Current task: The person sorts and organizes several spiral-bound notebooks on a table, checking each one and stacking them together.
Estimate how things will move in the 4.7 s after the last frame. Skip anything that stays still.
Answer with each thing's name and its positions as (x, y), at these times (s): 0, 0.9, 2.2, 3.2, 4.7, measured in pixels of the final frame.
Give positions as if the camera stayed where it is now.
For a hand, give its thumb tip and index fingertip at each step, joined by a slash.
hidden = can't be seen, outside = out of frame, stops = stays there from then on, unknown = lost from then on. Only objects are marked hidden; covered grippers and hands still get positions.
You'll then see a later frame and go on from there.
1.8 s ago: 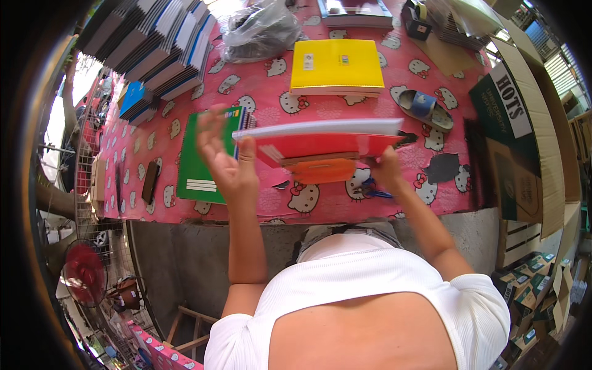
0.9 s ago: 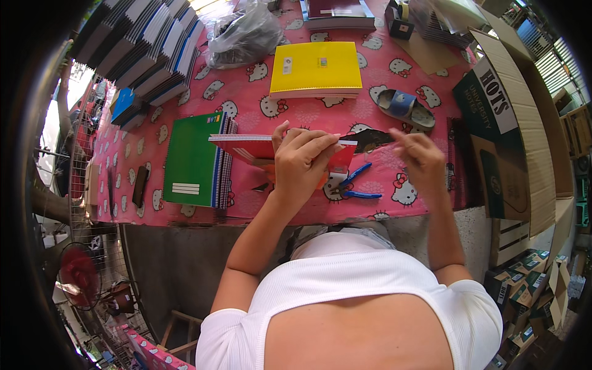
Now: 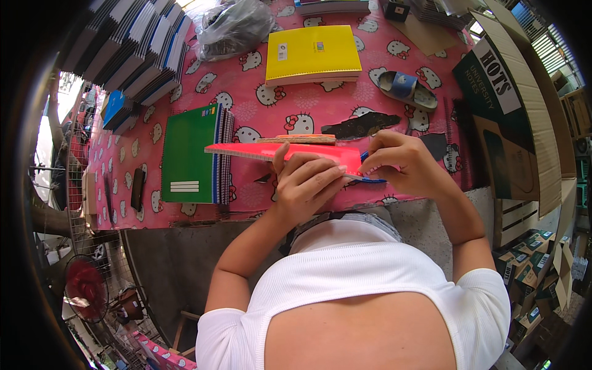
red notebook: (282, 155) (277, 142) (273, 143) (290, 148) (145, 169)
blue slide sandal: (407, 91) (407, 91) (379, 118) (340, 80) (398, 93)
black spiral binding coil: (364, 172) (360, 142) (385, 145) (345, 136) (184, 143)
left hand: (340, 178)/(342, 167) (338, 149)/(338, 136) (342, 148)/(328, 137) (293, 141)/(269, 128) (185, 164)/(153, 170)
right hand: (376, 170)/(364, 168) (362, 145)/(365, 129) (381, 119)/(374, 95) (343, 115)/(319, 86) (382, 172)/(388, 131)

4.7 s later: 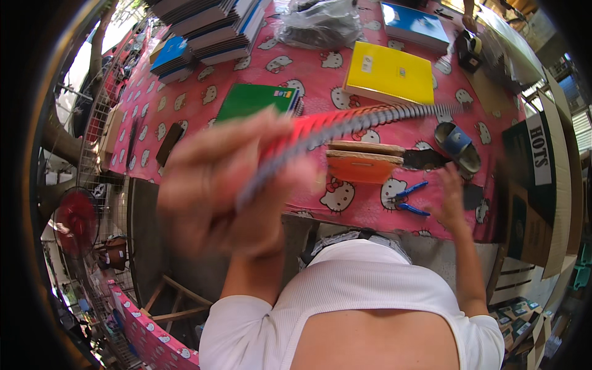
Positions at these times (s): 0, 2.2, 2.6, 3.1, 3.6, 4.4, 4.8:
red notebook: (310, 134) (244, 136) stops
yellow notebook: (391, 74) (391, 74) (391, 74) (391, 74) (391, 74) (403, 87) (387, 123)
black spiral binding coil: (347, 125) (283, 153) (278, 138) stops
left hand: (324, 145)/(299, 138) (191, 164)/(202, 158) (194, 141)/(189, 138) (370, 169)/(364, 142) (363, 163)/(360, 142) (358, 99)/(345, 82) (333, 127)/(321, 109)
right hand: (422, 205)/(439, 170) (284, 88)/(284, 84) (350, 86)/(344, 76) (353, 82)/(344, 75) (349, 83)/(343, 76) (373, 96)/(366, 64) (417, 158)/(424, 142)

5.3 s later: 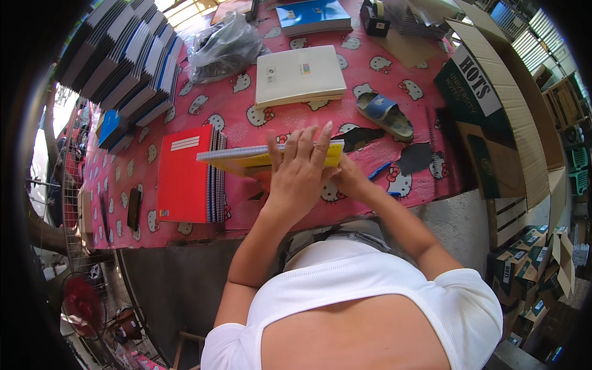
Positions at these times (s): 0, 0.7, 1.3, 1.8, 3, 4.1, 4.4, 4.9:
yellow notebook: (273, 157) (269, 158) (267, 171) (267, 175) (271, 173) (265, 162) (262, 164) (262, 157)
black spiral binding coil: hidden hidden (353, 161) (352, 171) (343, 181) (339, 148) (341, 148) (332, 143)
left hand: (322, 161)/(311, 122) (324, 143)/(319, 130) (322, 175)/(319, 165) (323, 184)/(320, 172) (320, 190)/(322, 183) (318, 152)/(313, 143) (320, 158)/(317, 146) (319, 152)/(296, 119)
right hand: (333, 168)/(328, 155) (343, 188)/(338, 137) (355, 162)/(346, 150) (355, 178)/(344, 169) (347, 187)/(338, 179) (344, 153)/(340, 140) (336, 152)/(338, 138) (326, 152)/(332, 140)

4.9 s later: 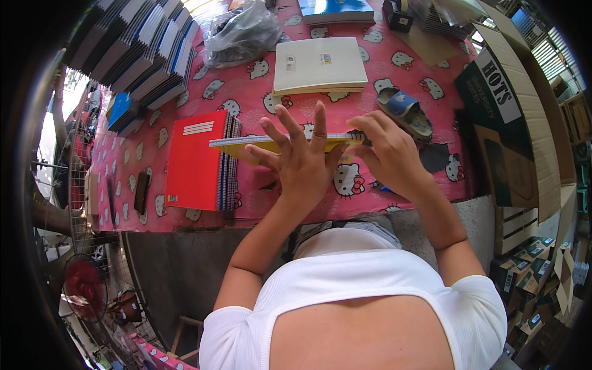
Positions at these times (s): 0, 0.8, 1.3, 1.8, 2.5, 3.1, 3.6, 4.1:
yellow notebook: (282, 145) (284, 149) (287, 150) (291, 152) (286, 155) (306, 150) (295, 148) (293, 144)
blue slide sandal: (404, 112) (404, 112) (404, 112) (402, 106) (357, 101) (319, 109) (283, 98) (282, 73)
black spiral binding coil: (358, 137) (351, 138) (364, 139) (379, 149) (359, 143) (342, 139) (319, 133) (303, 134)
left hand: (342, 145)/(322, 108) (341, 140)/(329, 107) (331, 146)/(325, 134) (336, 156)/(328, 143) (330, 150)/(310, 131) (284, 144)/(264, 134) (269, 141)/(240, 130) (242, 139)/(219, 130)
right hand: (351, 146)/(357, 134) (352, 136)/(360, 130) (414, 115)/(405, 124) (407, 121)/(418, 114) (366, 118)/(355, 100) (345, 115)/(328, 98) (310, 119)/(282, 94) (285, 115)/(258, 95)

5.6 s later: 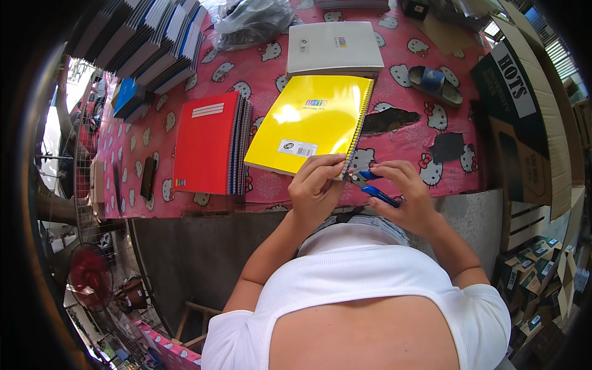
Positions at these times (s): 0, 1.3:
yellow notebook: (312, 125) (218, 147)
blue-handled pliers: (375, 185) (384, 162)
black spiral binding coil: (359, 128) (181, 144)
left hand: (343, 173)/(343, 166) (172, 179)/(170, 179)
right hand: (374, 199)/(377, 172) (325, 113)/(327, 109)

